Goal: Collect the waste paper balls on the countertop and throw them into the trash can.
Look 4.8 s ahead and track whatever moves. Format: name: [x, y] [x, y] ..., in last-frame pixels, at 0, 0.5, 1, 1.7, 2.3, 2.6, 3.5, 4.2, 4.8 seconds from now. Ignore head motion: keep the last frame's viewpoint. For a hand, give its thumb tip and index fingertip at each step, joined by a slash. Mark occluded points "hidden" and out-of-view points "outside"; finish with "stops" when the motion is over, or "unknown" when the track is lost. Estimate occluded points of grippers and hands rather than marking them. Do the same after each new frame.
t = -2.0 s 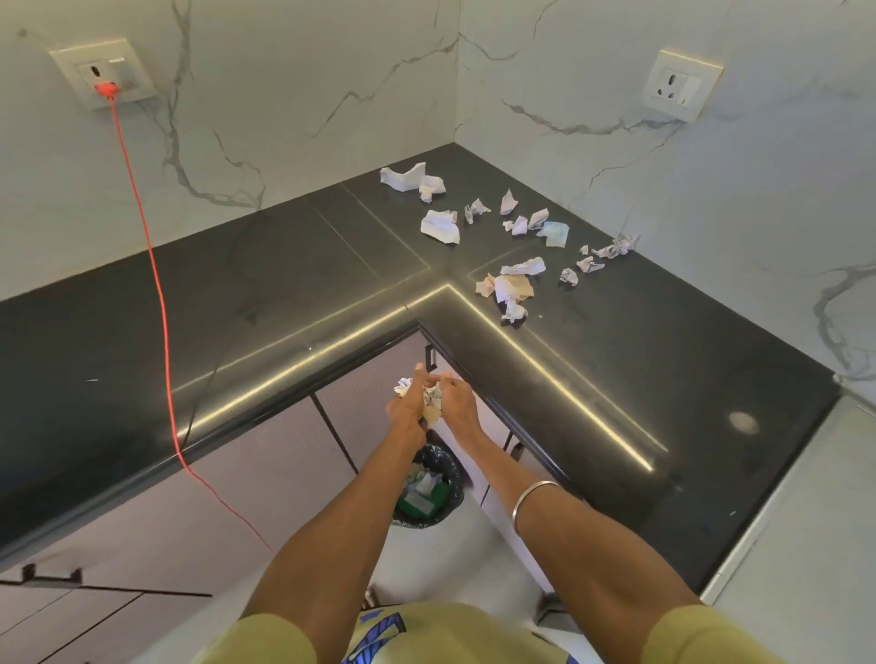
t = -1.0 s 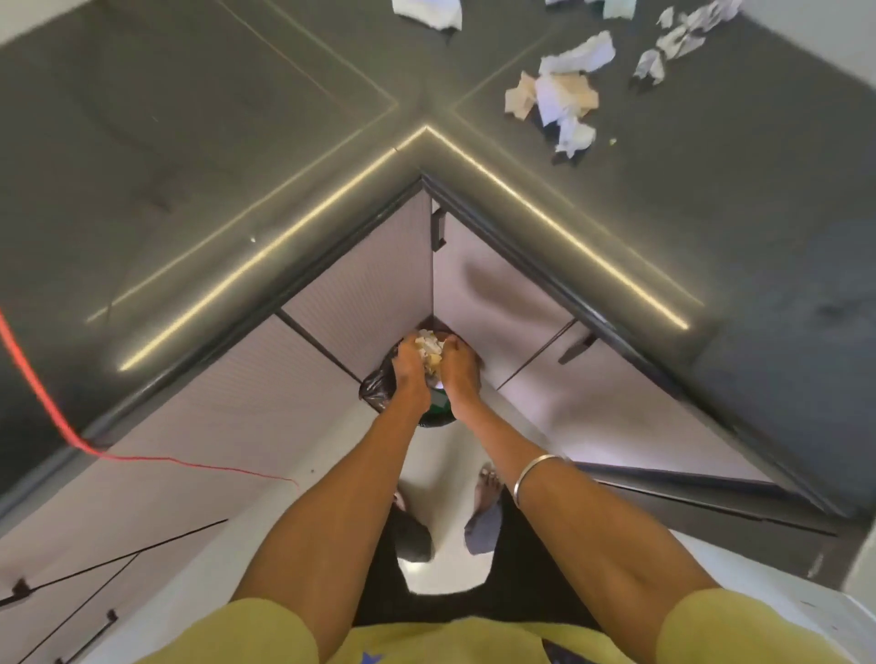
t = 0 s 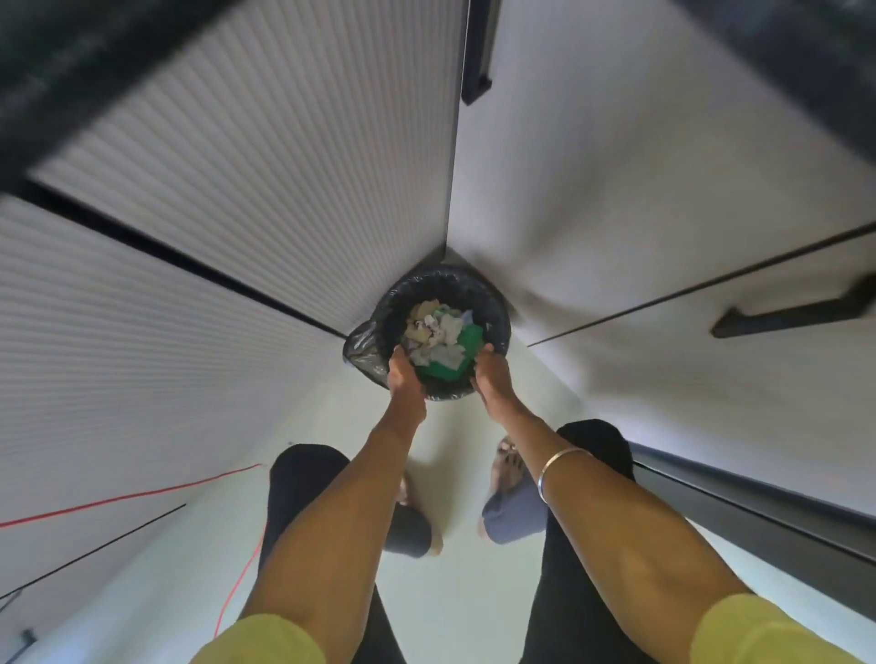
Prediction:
left hand: [405, 344]/[420, 347] [425, 355]/[434, 367] [445, 358]/[436, 365] [438, 30]/[430, 85] outside outside outside unknown
right hand: [482, 347]/[464, 355] [509, 350]/[496, 366] [502, 382]/[525, 331] [606, 77]/[627, 52] outside outside outside outside outside

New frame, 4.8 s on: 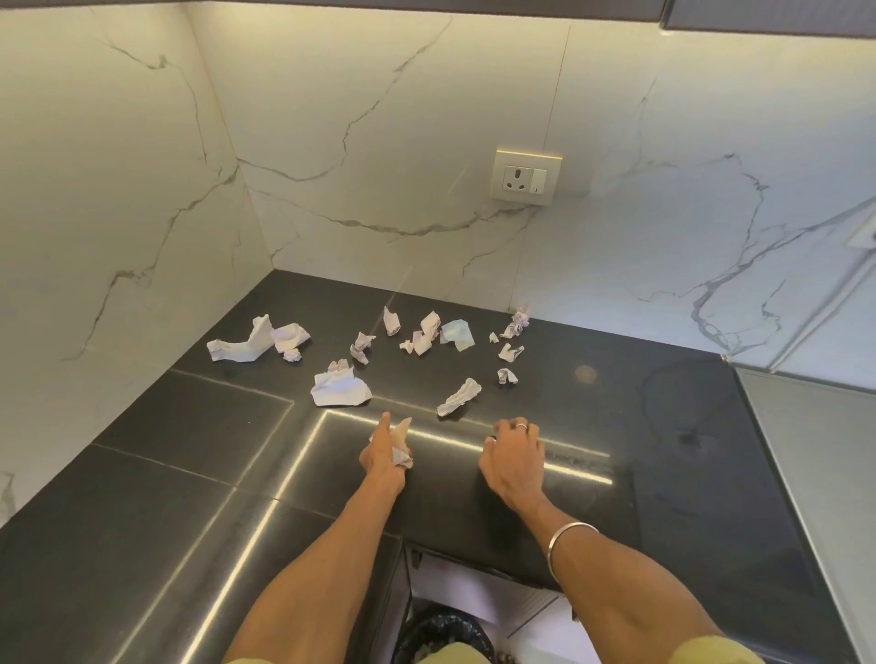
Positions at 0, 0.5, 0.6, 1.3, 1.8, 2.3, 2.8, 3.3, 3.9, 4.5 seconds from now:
tan and white crumpled paper: [400, 441] [441, 440] [440, 436] [440, 451] [443, 452] [435, 448] [425, 432] [407, 424] [440, 396] [452, 384]
long white crumpled paper strip: [460, 397] [460, 397] [460, 397] [460, 397] [460, 397] [460, 397] [460, 397] [453, 405] [433, 381] hidden
left hand: [394, 416]/[394, 434] [434, 409]/[445, 425] [435, 405]/[448, 421] [455, 439]/[449, 442] [453, 437]/[447, 442] [439, 421]/[445, 428] [415, 407]/[426, 414] [409, 389]/[399, 406] [450, 359]/[446, 375] [463, 364]/[448, 370]
right hand: [492, 440]/[498, 433] [455, 435]/[447, 427] [446, 439]/[433, 428] [517, 452]/[514, 446] [514, 457]/[505, 455] [445, 430]/[440, 429] [426, 416]/[415, 413] [456, 412]/[452, 403] [436, 385]/[446, 381] [497, 378]/[497, 369]

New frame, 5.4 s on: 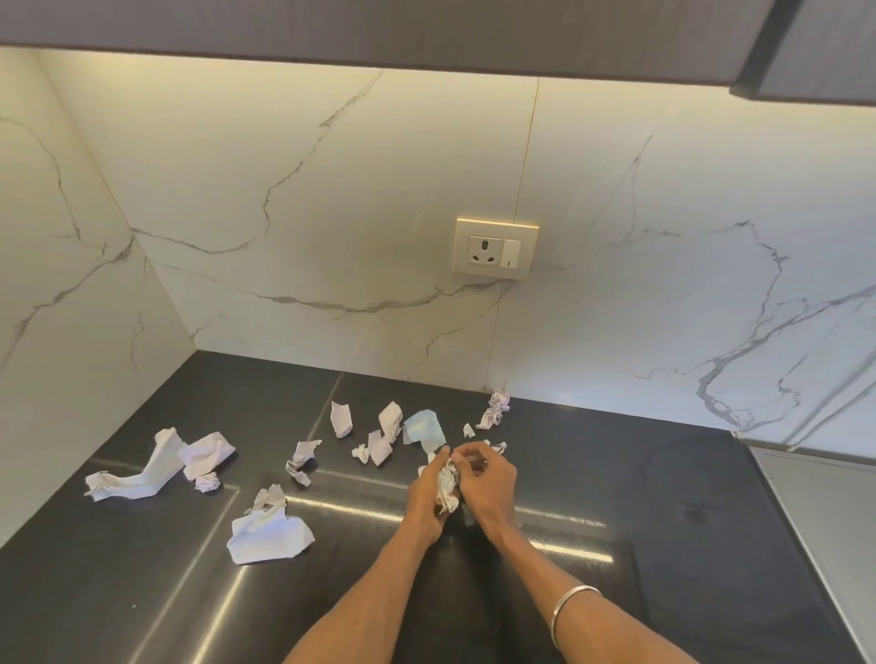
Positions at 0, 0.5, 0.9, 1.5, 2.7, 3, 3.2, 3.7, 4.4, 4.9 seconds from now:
tan and white crumpled paper: [446, 486] [442, 484] [428, 482] [429, 478] [429, 477] [426, 475] [427, 474] [426, 469] [426, 471] [432, 486]
paper ball with purple print: [500, 403] [500, 403] [500, 403] [500, 403] [500, 403] [500, 403] [500, 403] [499, 397] [498, 412] [519, 432]
left hand: [456, 450]/[460, 464] [454, 462]/[448, 467] [441, 456]/[437, 463] [438, 450]/[438, 458] [439, 452]/[439, 459] [435, 448]/[438, 455] [434, 447]/[436, 453] [432, 443]/[434, 449] [433, 445]/[435, 450] [434, 463]/[434, 467]
right hand: [457, 456]/[455, 453] [487, 450]/[487, 429] [491, 462]/[481, 460] [468, 445]/[464, 422] [495, 436]/[502, 426] [503, 433]/[506, 428] [503, 433]/[500, 441] [501, 408]/[506, 386] [500, 419]/[508, 406] [521, 438]/[526, 436]

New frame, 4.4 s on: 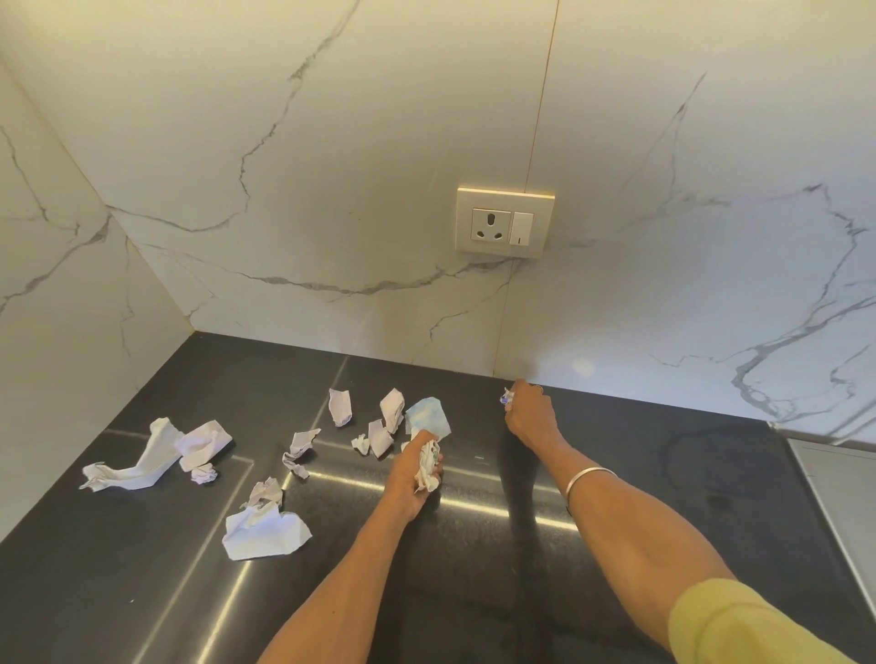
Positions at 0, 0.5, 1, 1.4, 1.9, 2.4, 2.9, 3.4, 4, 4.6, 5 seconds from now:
tan and white crumpled paper: [428, 465] [433, 484] [468, 515] [471, 587] outside outside outside outside outside hidden hidden
paper ball with purple print: [508, 398] [530, 423] [516, 452] [493, 525] [481, 635] outside hidden hidden hidden hidden hidden
left hand: [436, 438]/[438, 443] [436, 459]/[435, 465] [470, 485]/[472, 490] [476, 557]/[491, 567] outside outside outside outside outside outside outside
right hand: [509, 409]/[519, 394] [531, 433]/[537, 429] [516, 465]/[525, 457] [483, 556]/[489, 553] outside outside outside outside outside outside outside

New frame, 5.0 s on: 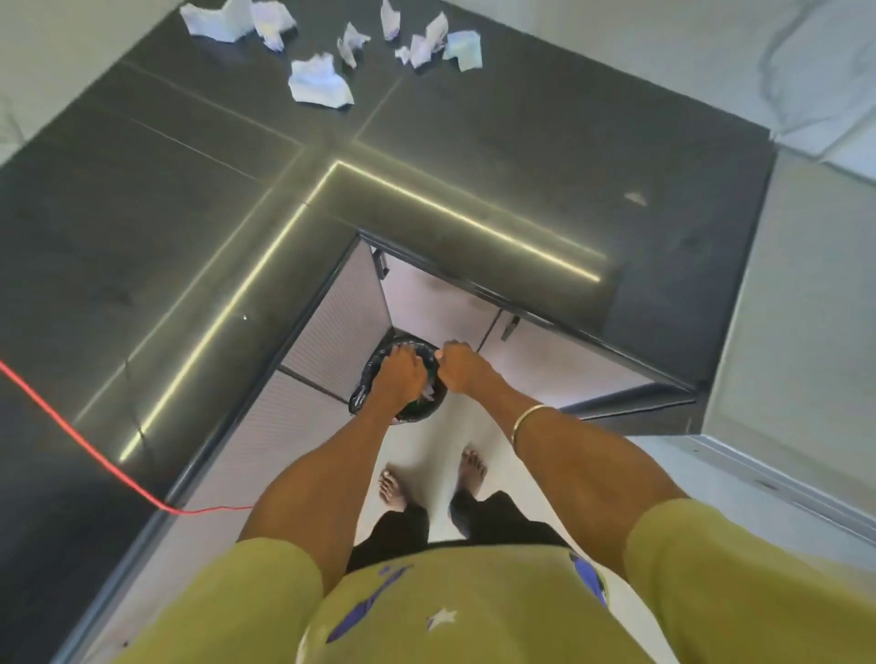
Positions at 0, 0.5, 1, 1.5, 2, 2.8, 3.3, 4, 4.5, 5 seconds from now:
large white folded paper: [319, 84] [319, 84] [319, 84] [319, 84] [322, 86] [328, 108] [313, 98] [308, 95] [315, 107] [335, 108]
small printed paper wad: [320, 60] [320, 60] [320, 60] [320, 60] [320, 60] [320, 60] [313, 70] [340, 83] [314, 55] hidden
left hand: [413, 356]/[407, 354] [400, 323]/[395, 309] [360, 252]/[355, 233] [342, 150]/[339, 152] [329, 109]/[310, 56] [327, 104]/[331, 90] [310, 97]/[303, 83] [301, 90]/[297, 75] [295, 65]/[310, 64] [323, 52]/[329, 64]
right hand: [438, 364]/[444, 361] [425, 314]/[434, 323] [412, 241]/[417, 248] [401, 142]/[410, 149] [391, 108]/[388, 103] [362, 76]/[353, 61] [333, 81]/[308, 65] [334, 82]/[330, 79] [310, 61]/[302, 50] [345, 65]/[334, 35]

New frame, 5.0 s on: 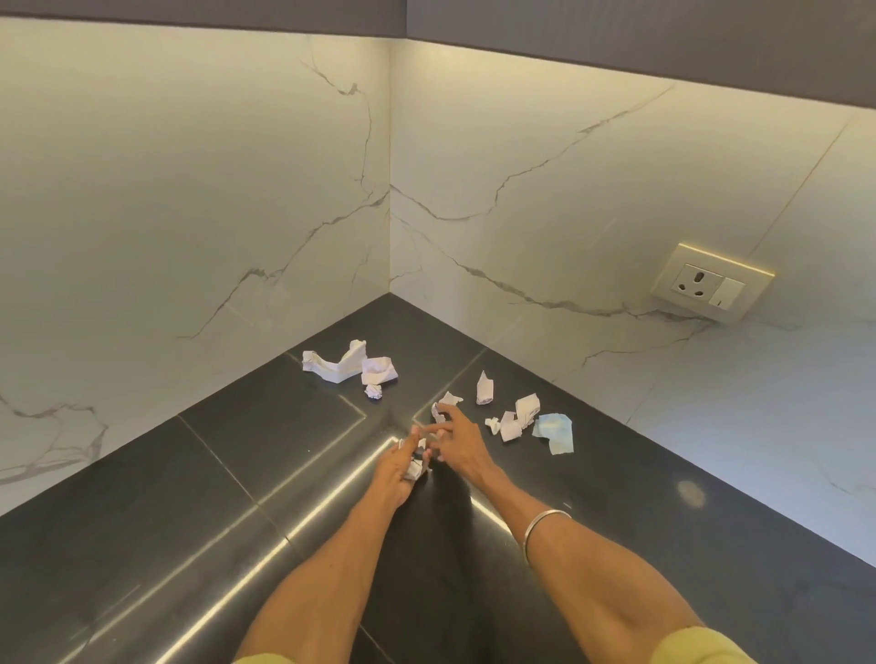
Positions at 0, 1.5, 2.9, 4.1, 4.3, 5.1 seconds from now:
large white folded paper: [415, 463] [407, 470] [439, 460] [431, 462] [434, 464] [438, 462]
twisted grey-pink paper scrap: [446, 404] [410, 441] hidden hidden hidden hidden
tiny white paper wad: [493, 424] [493, 424] [455, 435] hidden hidden hidden
pale pink folded paper scrap: [511, 426] [511, 426] [511, 426] [493, 443] [473, 434] [444, 448]
left hand: [420, 430]/[423, 440] [404, 433]/[420, 437] [439, 428]/[450, 431] [431, 426]/[439, 436] [442, 425]/[443, 435] [449, 442]/[446, 440]
right hand: [439, 445]/[435, 413] [419, 441]/[409, 453] [453, 442]/[456, 435] [486, 457]/[493, 447] [464, 449]/[472, 444] [442, 452]/[464, 434]

